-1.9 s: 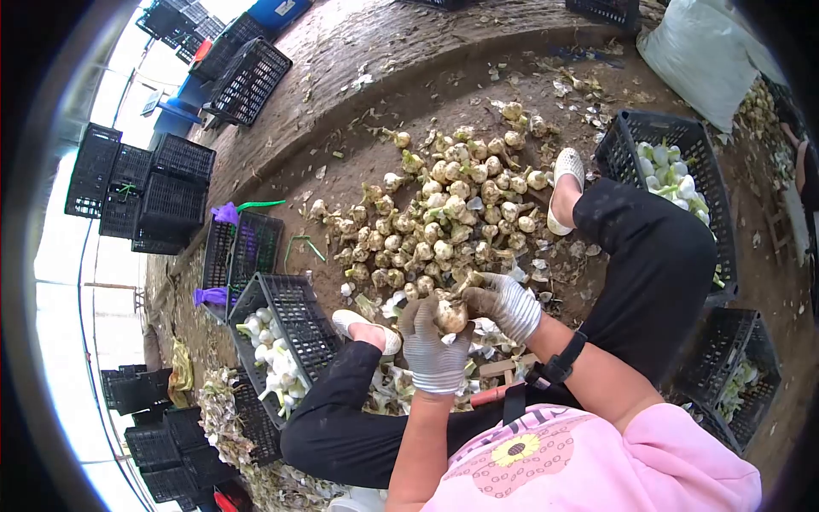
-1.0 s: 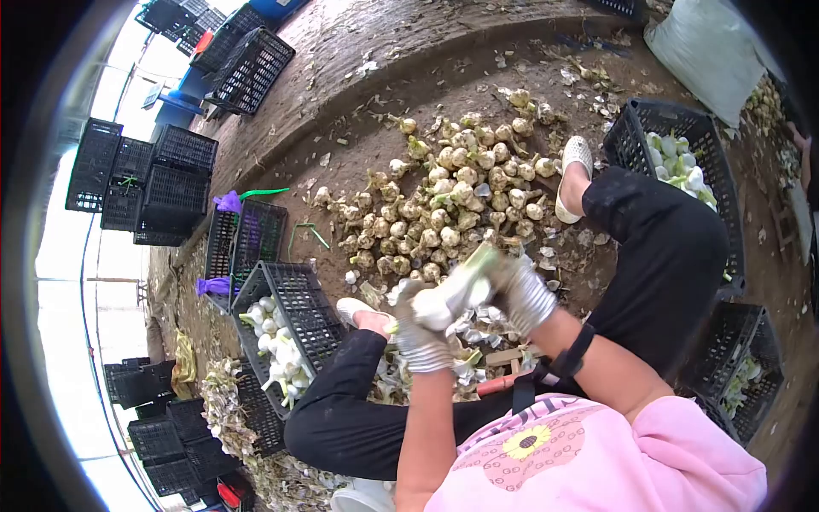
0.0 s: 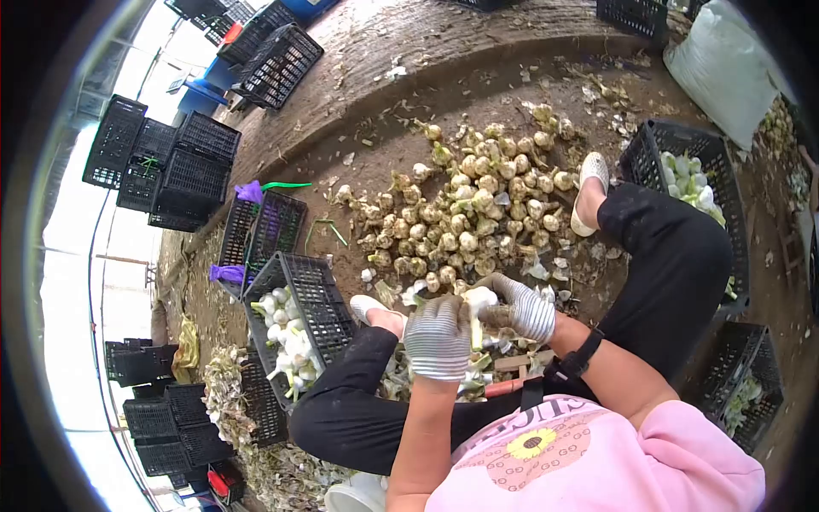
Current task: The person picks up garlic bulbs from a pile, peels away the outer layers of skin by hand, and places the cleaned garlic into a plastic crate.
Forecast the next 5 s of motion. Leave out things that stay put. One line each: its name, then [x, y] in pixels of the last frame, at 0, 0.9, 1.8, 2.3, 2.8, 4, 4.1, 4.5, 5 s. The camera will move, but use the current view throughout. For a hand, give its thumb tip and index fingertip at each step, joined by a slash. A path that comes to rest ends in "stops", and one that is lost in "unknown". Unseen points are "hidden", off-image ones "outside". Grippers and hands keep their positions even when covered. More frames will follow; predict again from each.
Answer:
garlic bulb: [477, 303] [475, 304] [465, 302] [467, 302] [462, 323] hidden hidden hidden hidden
garlic bulb: hidden hidden hidden hidden hidden hidden hidden [446, 184] [491, 277]
left hand: [461, 304]/[456, 302] [463, 321]/[449, 310] [454, 309]/[447, 312] [440, 352]/[420, 316] [342, 330]/[359, 339] [445, 190]/[426, 190] [457, 176]/[436, 174] [455, 188]/[435, 174] [500, 295]/[483, 257]
right hand: [478, 316]/[476, 292] [482, 323]/[470, 291] [479, 311]/[469, 304] [483, 310]/[467, 319] [478, 326]/[464, 329] [495, 280]/[487, 280] [500, 271]/[494, 269] [507, 252]/[506, 246] [505, 257]/[499, 262]

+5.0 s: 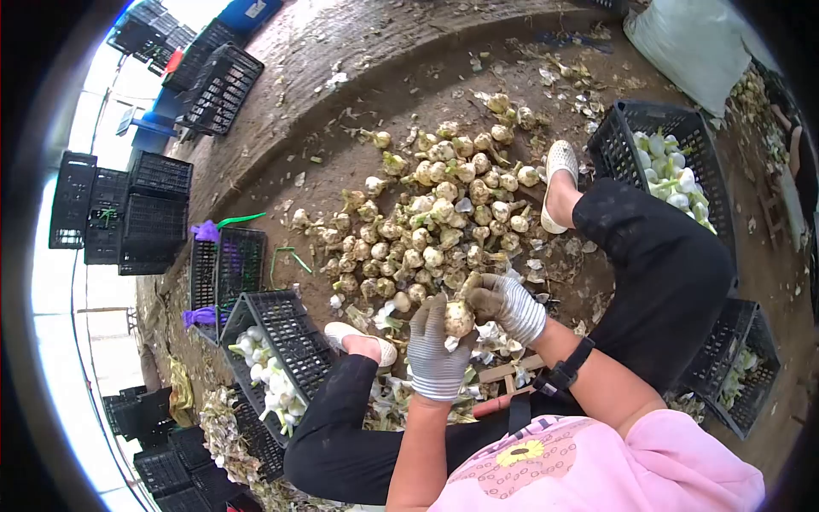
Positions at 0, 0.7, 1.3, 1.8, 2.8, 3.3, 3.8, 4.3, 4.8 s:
garlic bulb: [457, 317] [445, 343] [430, 351] [465, 341] [458, 361] [459, 358] [466, 353] [473, 350] [473, 368]
left hand: [469, 333]/[444, 299] [433, 348]/[444, 314] [396, 372]/[402, 325] [449, 353]/[447, 349] [352, 380]/[362, 382] [478, 374]/[442, 344] [397, 333]/[391, 318] [399, 356]/[393, 321] [394, 329]/[425, 330]
right hand: [469, 296]/[464, 298] [468, 332]/[459, 316] [458, 373]/[441, 323] [466, 364]/[455, 327] [474, 367]/[443, 357] [464, 394]/[445, 377] [468, 378]/[443, 359] [474, 388]/[454, 379] [476, 408]/[458, 395]

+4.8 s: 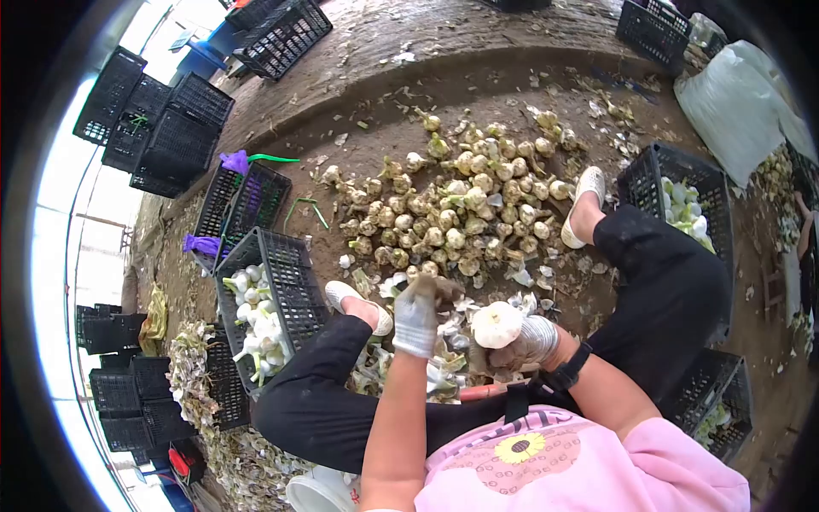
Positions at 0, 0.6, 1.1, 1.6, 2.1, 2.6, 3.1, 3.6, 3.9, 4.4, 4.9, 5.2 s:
garlic bulb: [496, 325] [420, 313] hidden hidden hidden hidden hidden hidden hidden hidden hidden hidden
garlic bulb: hidden hidden hidden [464, 165] [471, 274] [477, 294] [473, 297] [465, 294] [476, 299] [448, 306] [460, 303] [428, 314]
left hand: [425, 275]/[450, 287] [428, 312]/[424, 293] [425, 190]/[414, 183] [470, 160]/[458, 161] [458, 271]/[464, 254] [495, 314]/[469, 268] [474, 317]/[475, 270] [480, 313]/[459, 267] [479, 313]/[480, 272] [429, 295]/[450, 283] [476, 309]/[449, 280] [393, 319]/[412, 279]
right hand: [491, 364]/[474, 351] [462, 363]/[453, 359] [484, 284]/[473, 282] [503, 251]/[495, 260] [497, 260]/[489, 266] [494, 271]/[483, 273] [487, 278]/[478, 278] [495, 277]/[482, 279] [489, 283]/[482, 279] [484, 300]/[479, 283] [474, 311]/[466, 303] [489, 292]/[483, 277]

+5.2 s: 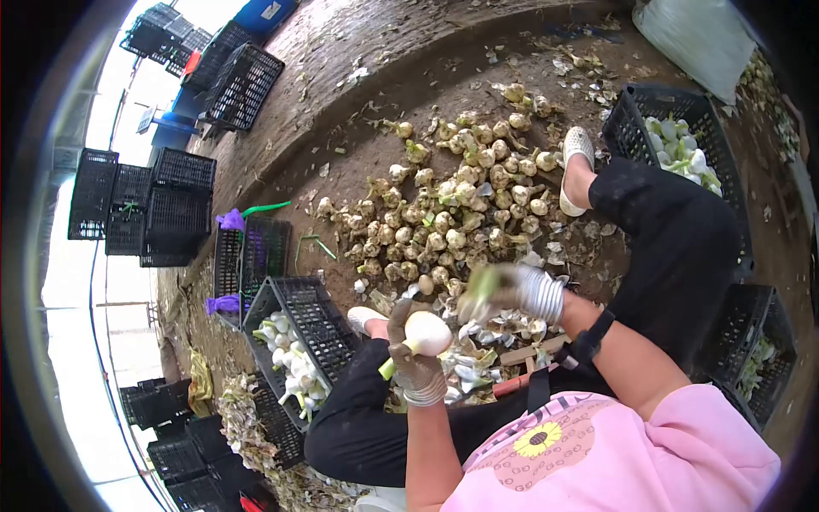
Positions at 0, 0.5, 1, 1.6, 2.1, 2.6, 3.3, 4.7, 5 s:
garlic bulb: [426, 333] [468, 312] [464, 311] [464, 306] [455, 330] [309, 349] hidden hidden hidden
left hand: [391, 348]/[406, 301] [455, 325]/[449, 316] [420, 321]/[422, 319] [398, 372]/[387, 357] [412, 306]/[432, 300] [305, 341]/[317, 325] [456, 182]/[437, 183] [458, 332]/[443, 309] [444, 380]/[403, 357]
right hand: [486, 294]/[480, 278] [467, 333]/[460, 302] [474, 324]/[456, 291] [483, 317]/[456, 304] [465, 337]/[456, 308] [473, 319]/[460, 296] [486, 266]/[481, 259] [477, 289]/[464, 296] [449, 324]/[439, 328]

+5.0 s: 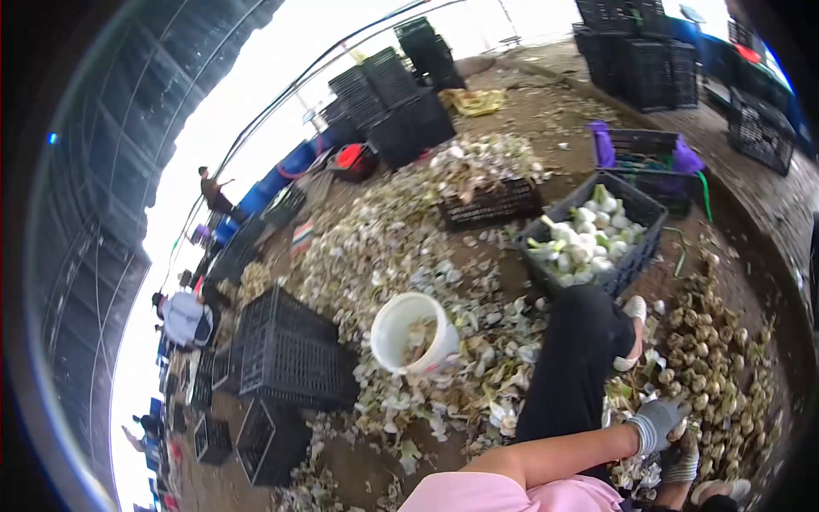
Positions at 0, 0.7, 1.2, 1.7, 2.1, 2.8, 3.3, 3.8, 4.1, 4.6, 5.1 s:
garlic bulb: [678, 425] [678, 418] [662, 385] [689, 413] [677, 414] [675, 419] [692, 436] [689, 425] [679, 267] hidden hidden
left hand: [668, 442]/[686, 404] [676, 418]/[676, 393] [659, 350]/[670, 364] [677, 459]/[696, 398] [664, 409]/[666, 402] [664, 366]/[663, 366] [655, 396]/[660, 372] [683, 432]/[697, 414] [676, 262]/[682, 271] [714, 369]/[710, 360] [728, 359]/[725, 347]
right hand: [685, 431]/[678, 419] [681, 428]/[681, 411] [724, 412]/[716, 403] [681, 424]/[680, 406] [671, 425]/[685, 401] [679, 431]/[673, 408] [717, 448]/[693, 410] [715, 435]/[689, 407] [707, 432]/[695, 421] [710, 447]/[702, 440] [705, 448]/[703, 443]

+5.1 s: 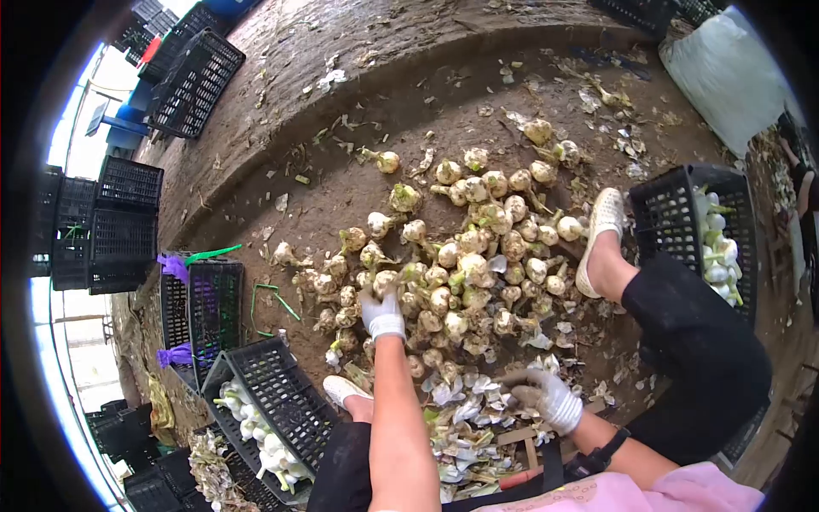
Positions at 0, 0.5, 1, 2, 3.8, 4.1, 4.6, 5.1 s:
garlic bulb: [385, 282] [493, 451] [516, 473] [416, 492] hidden [599, 465] [514, 500] [411, 464]
left hand: [392, 285]/[374, 284] [526, 463]/[475, 436] [522, 476]/[514, 474] [383, 509]/[394, 475] [556, 453]/[545, 431] outside/[516, 505] [521, 500]/[501, 478] [434, 463]/[405, 450]
right hand: [515, 392]/[506, 381] [522, 435]/[510, 415] [531, 457]/[519, 447] [530, 456]/[517, 441] [591, 458]/[569, 439] [612, 485]/[574, 462] [531, 509]/[507, 501] [612, 424]/[573, 416]

